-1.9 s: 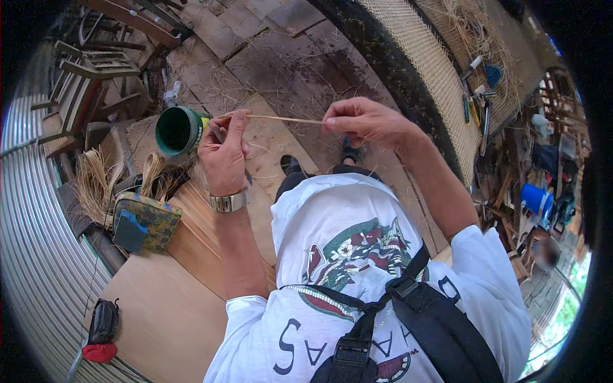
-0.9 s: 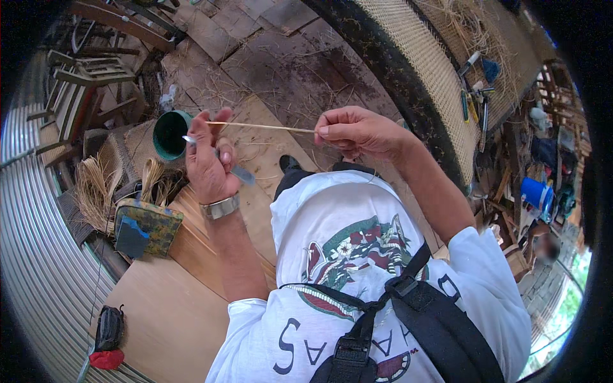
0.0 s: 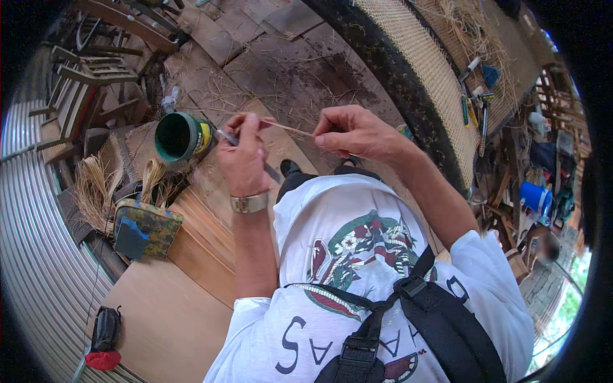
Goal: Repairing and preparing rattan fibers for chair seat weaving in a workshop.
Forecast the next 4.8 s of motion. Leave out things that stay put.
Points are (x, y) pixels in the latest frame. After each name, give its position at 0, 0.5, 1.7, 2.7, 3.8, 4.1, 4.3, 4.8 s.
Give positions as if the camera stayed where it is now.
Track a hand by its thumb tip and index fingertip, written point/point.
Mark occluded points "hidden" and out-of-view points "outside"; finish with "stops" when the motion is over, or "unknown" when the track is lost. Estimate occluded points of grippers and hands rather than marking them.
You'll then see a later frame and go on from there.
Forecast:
single thin rattan strand: (289, 129) (296, 126) (269, 105) (283, 107) hidden hidden hidden hidden
steel-bladed knife: (249, 155) (242, 158) (248, 138) (242, 108) (118, 121) (97, 127) (134, 103) (322, 59)
left hand: (255, 116)/(253, 115) (236, 116)/(238, 115) (268, 126)/(274, 121) (273, 99)/(273, 101) (280, 112)/(283, 111) (139, 123)/(137, 104) (95, 147)/(98, 138) (336, 71)/(335, 75)
right hand: (318, 144)/(321, 144) (326, 141)/(328, 143) (310, 121)/(311, 124) (306, 127)/(307, 136) (303, 131)/(302, 132) (381, 128)/(379, 116) (458, 113)/(459, 111) (456, 112)/(469, 104)

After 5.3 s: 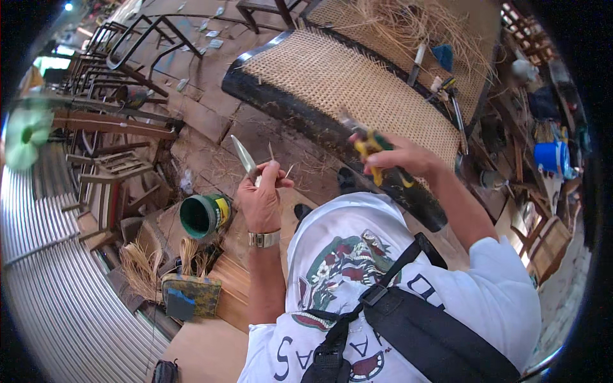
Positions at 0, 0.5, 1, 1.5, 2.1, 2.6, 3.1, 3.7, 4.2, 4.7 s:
single thin rattan strand: (289, 170) (254, 178) (281, 167) (311, 156) (351, 144) (297, 109) (322, 90) (250, 100) (250, 108) (310, 79)
steel-bladed knife: (246, 160) (231, 180) (222, 171) (285, 139) (144, 204) (222, 132) (231, 90) (192, 112) (196, 76) (387, 106)
yellow and green handled cutting pliers: (372, 146) (290, 191) (397, 122) (439, 109) stops
left hand: (271, 163)/(274, 164) (254, 182)/(258, 184) (245, 174)/(247, 173) (303, 149)/(298, 150) (155, 194)/(159, 195) (241, 135)/(241, 136) (251, 95)/(245, 98) (206, 110)/(206, 112) (206, 84)/(210, 84) (376, 107)/(378, 97)
right hand: (371, 159)/(358, 141) (294, 204)/(291, 190) (388, 137)/(395, 113) (320, 146)/(312, 133) (493, 127)/(495, 128) (431, 21)/(437, 21) (388, 159)/(400, 146) (404, 163)/(417, 161) (413, 161)/(424, 155) (412, 163)/(423, 158)

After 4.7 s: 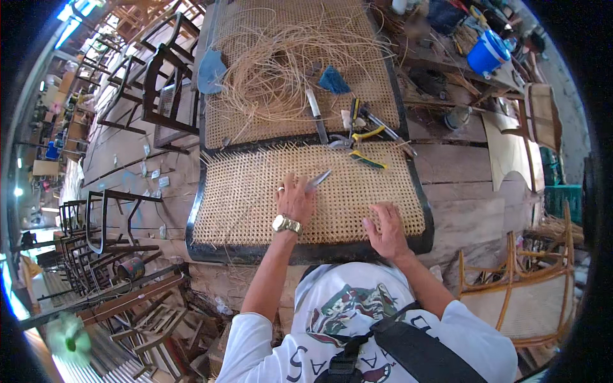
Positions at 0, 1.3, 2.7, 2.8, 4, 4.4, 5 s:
looped bundle of rattan strands: hidden (237, 366) (237, 366) (237, 366) outside outside (264, 370)
left hand: (309, 190)/(305, 179) (305, 331)/(306, 330) (249, 381)/(250, 382) (240, 382)/outside outside outside outside
right hand: (368, 221)/(374, 208) (322, 241)/(315, 228) (285, 339)/(285, 332) (284, 340)/(285, 333) outside outside (258, 374)/(254, 370)

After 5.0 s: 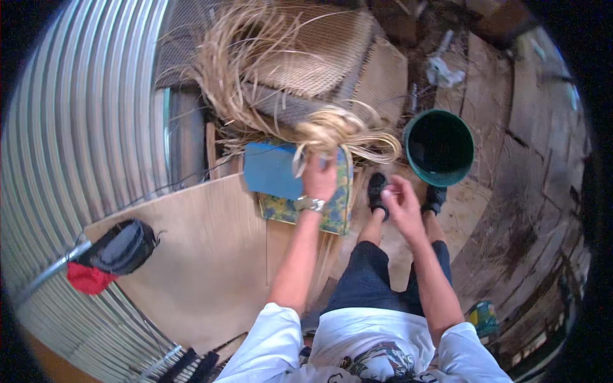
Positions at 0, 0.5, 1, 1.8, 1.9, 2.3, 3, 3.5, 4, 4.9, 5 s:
looped bundle of rattan strands: (328, 132) (365, 112) stops
floral patterned seat cushion: (299, 194) (299, 194) (299, 194) (284, 187) (289, 182) (295, 182) (227, 217) (221, 215) (235, 195) stops
blue foam piece: (273, 170) (273, 170) (273, 170) (270, 172) (276, 169) (283, 172) (229, 241) (242, 218) (259, 214) (270, 205) (270, 205)
left hand: (337, 153)/(326, 145) (357, 195)/(352, 191) (299, 228)/(311, 233) (244, 174)/(248, 178) (251, 169)/(256, 175) (252, 175)/(263, 174) (235, 273)/(241, 259) (251, 252)/(258, 243) (285, 196)/(283, 205) (301, 172)/(291, 163) (298, 173)/(288, 163)
right hand: (385, 193)/(391, 178) (386, 159)/(389, 151) (352, 169)/(361, 163) (343, 168)/(356, 170) (344, 163)/(355, 167) (352, 165)/(358, 166) (237, 196)/(248, 180) (226, 196)/(224, 175) (318, 200)/(326, 195) (389, 224)/(391, 221) (397, 211)/(399, 207)

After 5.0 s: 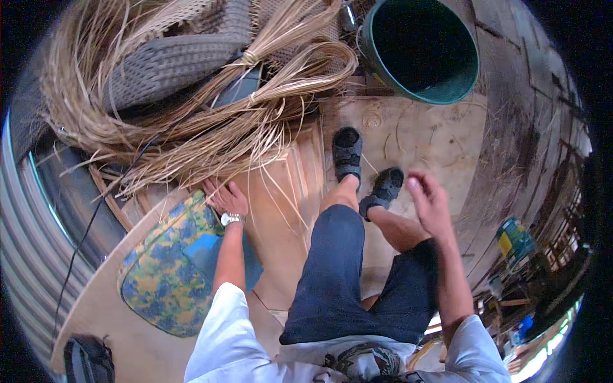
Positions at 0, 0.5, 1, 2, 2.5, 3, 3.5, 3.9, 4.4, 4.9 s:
looped bundle of rattan strands: (287, 29) (287, 29) (287, 29) (347, 45) (294, 180) (300, 167) (314, 162) (317, 163) (315, 149) (328, 158)
left hand: (232, 182)/(212, 175) (240, 172)/(214, 167) (257, 193)/(250, 192) (334, 74)/(315, 38) (277, 195)/(280, 179) (286, 185)/(280, 168) (298, 171)/(294, 149) (298, 171)/(296, 152) (298, 164)/(295, 147) (304, 150)/(304, 127)
right hand: (411, 182)/(410, 174) (426, 177)/(424, 161) (348, 196)/(362, 172) (453, 156)/(417, 129) (336, 214)/(341, 184) (343, 208)/(344, 178) (371, 189)/(370, 169) (355, 191)/(357, 179) (363, 189)/(366, 177) (382, 170)/(380, 155)

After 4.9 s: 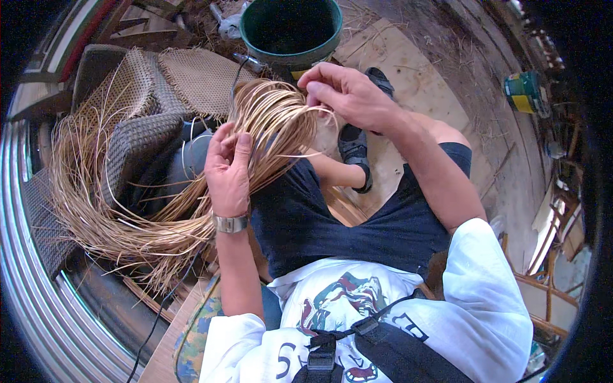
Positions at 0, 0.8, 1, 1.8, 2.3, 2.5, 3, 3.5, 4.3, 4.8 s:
looped bundle of rattan strands: (273, 129) (282, 133) (284, 135) (286, 129) (284, 129) (281, 129) (281, 129) (279, 131) (166, 131) (167, 122)
left hand: (247, 134)/(243, 127) (294, 173)/(287, 166) (295, 175)/(288, 170) (286, 154)/(280, 148) (266, 155)/(276, 158) (268, 164)/(285, 158) (272, 161)/(262, 143) (270, 163)/(253, 143) (182, 160)/(173, 162) (184, 152)/(171, 152)
right hand: (307, 93)/(300, 90) (309, 122)/(306, 114) (314, 127)/(309, 116) (323, 130)/(317, 121) (316, 127)/(311, 119) (316, 125)/(309, 119) (315, 123)/(307, 116) (315, 124)/(307, 117) (338, 60)/(320, 59) (352, 110)/(348, 113)

